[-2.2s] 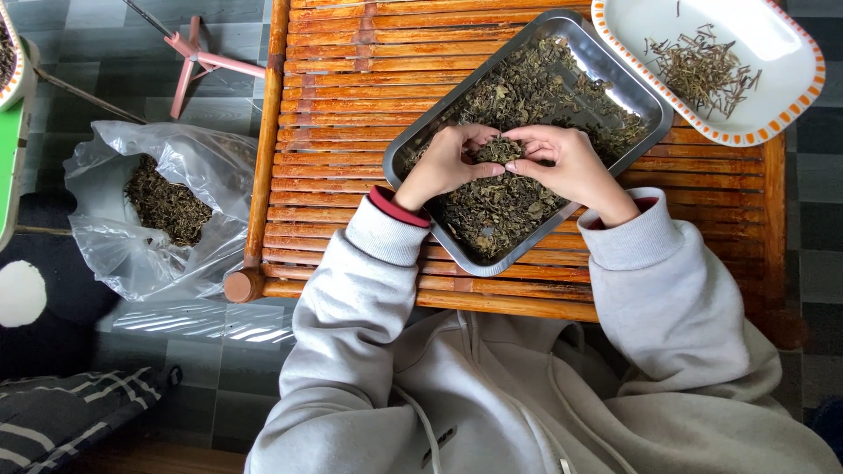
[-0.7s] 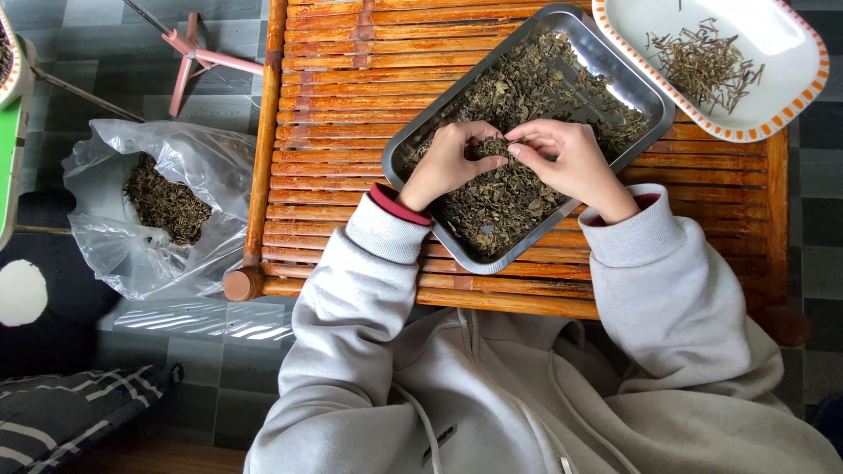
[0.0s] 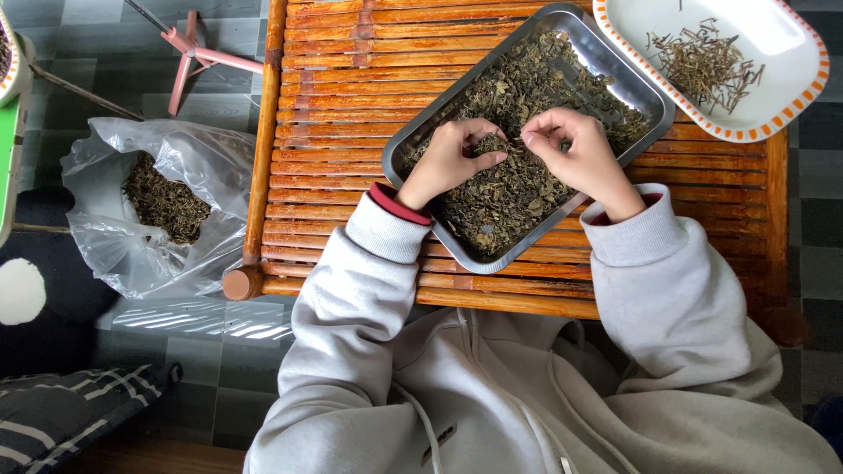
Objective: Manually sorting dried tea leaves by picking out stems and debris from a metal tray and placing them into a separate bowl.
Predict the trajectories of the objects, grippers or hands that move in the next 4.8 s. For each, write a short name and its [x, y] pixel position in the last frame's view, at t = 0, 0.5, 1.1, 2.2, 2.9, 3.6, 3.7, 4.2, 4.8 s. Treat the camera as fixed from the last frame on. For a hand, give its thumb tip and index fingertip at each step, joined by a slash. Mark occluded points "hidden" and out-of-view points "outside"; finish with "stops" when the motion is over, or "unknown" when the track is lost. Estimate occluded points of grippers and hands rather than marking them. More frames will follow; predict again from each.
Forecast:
thin brown tea stem: [519, 138] [516, 132] [510, 134] [718, 62] hidden hidden hidden hidden hidden
left hand: [506, 157]/[505, 137] [513, 153]/[513, 128] [510, 138]/[512, 135] [462, 158]/[470, 125] [454, 168]/[465, 132] [484, 171]/[486, 159] [483, 170]/[486, 161] [488, 145]/[486, 144] [488, 134]/[486, 137]
right hand: [528, 141]/[524, 135] [526, 136]/[520, 130] [525, 134]/[513, 131] [735, 46]/[722, 58] [731, 60]/[735, 45] [522, 159]/[513, 154] [522, 157]/[513, 152] [508, 152]/[505, 145] [514, 148]/[513, 141]

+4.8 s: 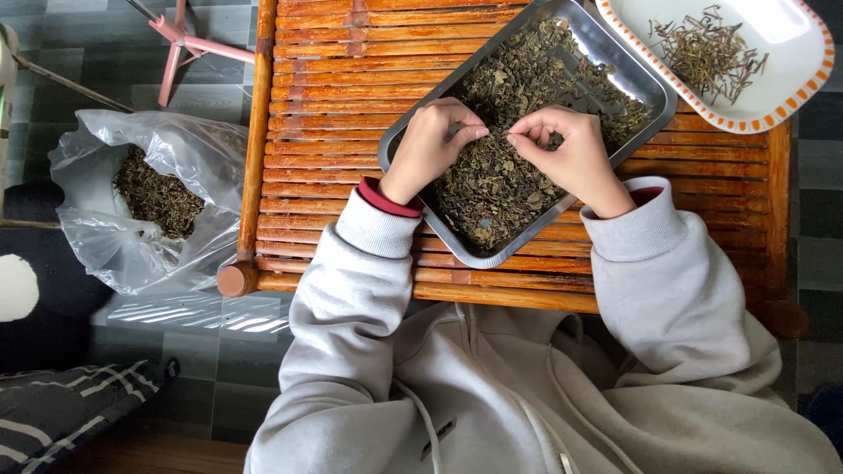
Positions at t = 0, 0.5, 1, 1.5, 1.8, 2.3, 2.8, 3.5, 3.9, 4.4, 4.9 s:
left hand: [487, 126]/[485, 129] [505, 138]/[502, 136] [497, 121]/[497, 118] [485, 113]/[486, 112] [485, 113]/[485, 114] [486, 114]/[486, 115] [486, 117]/[485, 111] [493, 117]/[492, 112] [503, 121]/[500, 116] [489, 112]/[487, 107] [483, 111]/[482, 108]
right hand: [513, 141]/[513, 134] [514, 144]/[511, 110] [512, 141]/[509, 111] [510, 151]/[506, 136] [493, 159]/[494, 149] [483, 162]/[484, 151] [490, 162]/[491, 159] [518, 122]/[510, 124] [515, 125]/[506, 121] [520, 121]/[518, 113] [482, 152]/[479, 149]

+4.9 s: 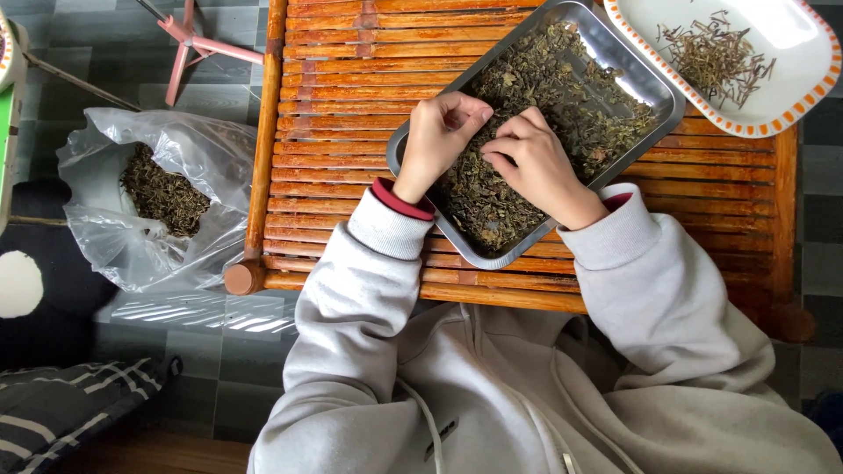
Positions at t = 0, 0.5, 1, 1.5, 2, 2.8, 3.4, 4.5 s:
dried tea leaves: [501, 124] [501, 124] [501, 124] [530, 136] [513, 140] [511, 136] [528, 119] [528, 119]
left hand: [491, 113]/[489, 109] [497, 121]/[496, 121] [497, 133]/[493, 114] [482, 217]/[507, 135] [495, 164]/[502, 137] [468, 138]/[474, 113] [469, 160]/[475, 145] [475, 151]/[475, 137]
right hand: [489, 154]/[486, 150] [506, 126]/[508, 119] [551, 95]/[545, 106] [723, 58]/[722, 39] [526, 166]/[522, 123] [503, 164]/[488, 153] [480, 205]/[482, 199] [499, 180]/[497, 180]

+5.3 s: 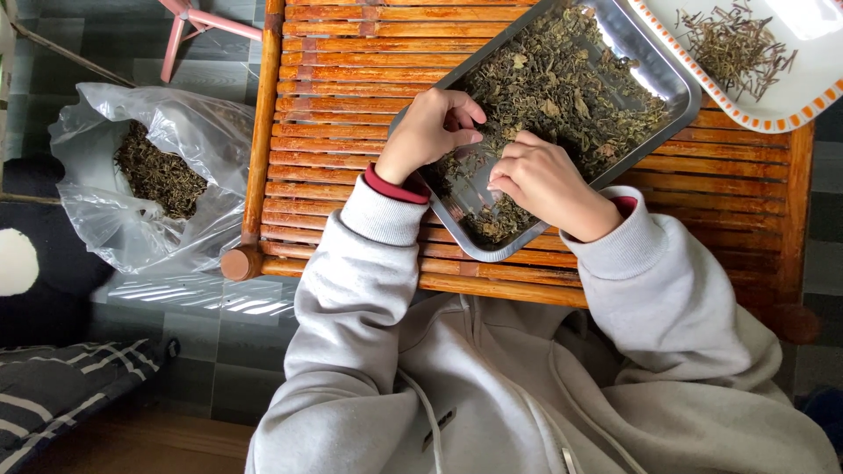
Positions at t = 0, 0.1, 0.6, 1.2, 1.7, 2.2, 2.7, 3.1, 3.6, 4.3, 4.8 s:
left hand: [484, 138]/[482, 125] [484, 139]/[482, 125] [485, 140]/[487, 127] [514, 156]/[522, 145] [506, 136]/[512, 132] [498, 128]/[506, 119] [513, 149]/[517, 143] [516, 166]/[517, 156] [504, 156]/[507, 156] [520, 134]/[516, 131] [524, 130]/[526, 123]
right hand: [489, 188]/[497, 185] [491, 183]/[502, 189] [747, 37]/[749, 40] [632, 77]/[638, 73] [524, 160]/[526, 155] [526, 151]/[527, 149] [548, 129]/[538, 123] [548, 129]/[545, 120] [539, 127]/[545, 122] [525, 141]/[522, 128] [537, 124]/[527, 123]

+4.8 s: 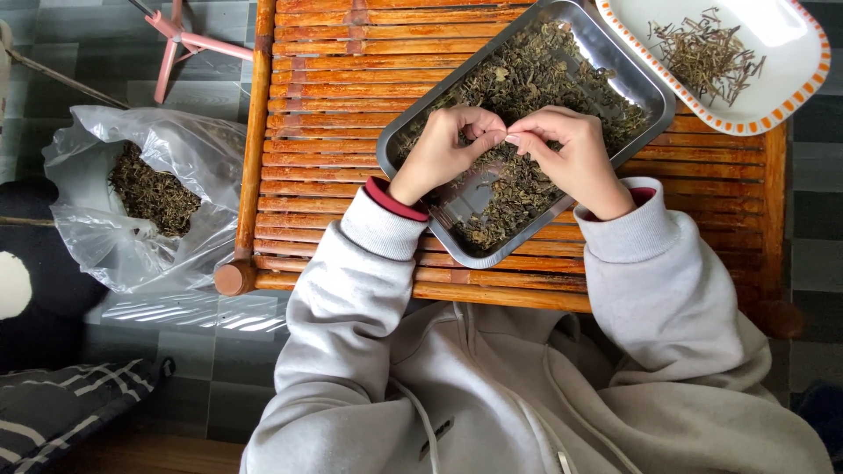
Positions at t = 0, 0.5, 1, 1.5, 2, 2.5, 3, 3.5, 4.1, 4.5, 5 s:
left hand: [506, 139]/[507, 133] [505, 168]/[519, 137] [481, 139]/[492, 117] [488, 160]/[494, 150] [522, 182]/[520, 165] [481, 161]/[491, 153] [516, 172]/[525, 153] [514, 164]/[516, 154] [511, 163]/[504, 161] [499, 147]/[503, 137] [511, 169]/[522, 144]
right hand: [517, 133]/[507, 132] [727, 22]/[723, 22] [625, 79]/[622, 75] [544, 175]/[537, 170] [526, 151]/[515, 152] [553, 155]/[541, 153] [544, 136]/[528, 130] [558, 185]/[561, 190] [603, 119]/[585, 115] [566, 166]/[559, 165] [546, 180]/[560, 193]

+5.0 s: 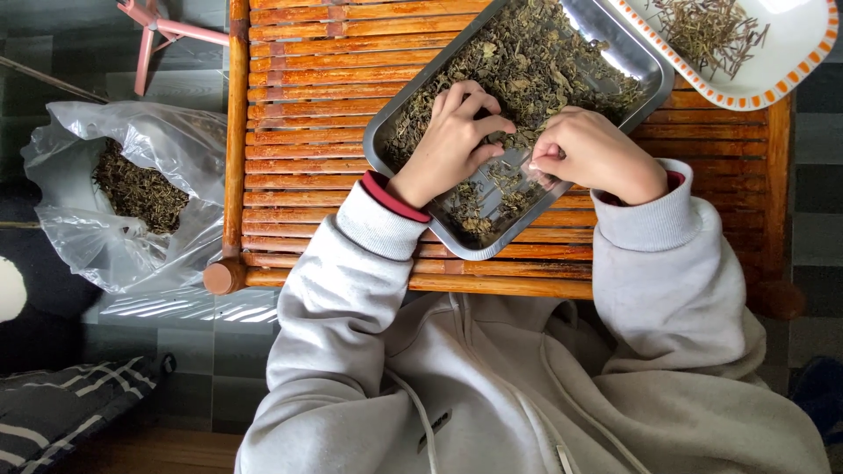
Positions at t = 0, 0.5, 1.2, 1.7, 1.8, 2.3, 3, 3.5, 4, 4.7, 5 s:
left hand: [503, 155]/[513, 127] [508, 165]/[502, 163] [511, 148]/[499, 148] [504, 132]/[504, 109] [495, 136]/[499, 109] [493, 122]/[497, 97] [492, 122]/[499, 101] [501, 126]/[505, 105] [519, 153]/[525, 125] [516, 154]/[516, 137] [532, 184]/[554, 142]
right hand: [539, 165]/[553, 178] [692, 31]/[687, 37] [519, 152]/[521, 147] [676, 25]/[672, 29] [721, 14]/[712, 22] [523, 134]/[543, 83] [615, 80]/[615, 61] [629, 83]/[613, 68] [621, 92]/[605, 80] [575, 137]/[554, 155] [594, 104]/[569, 109]

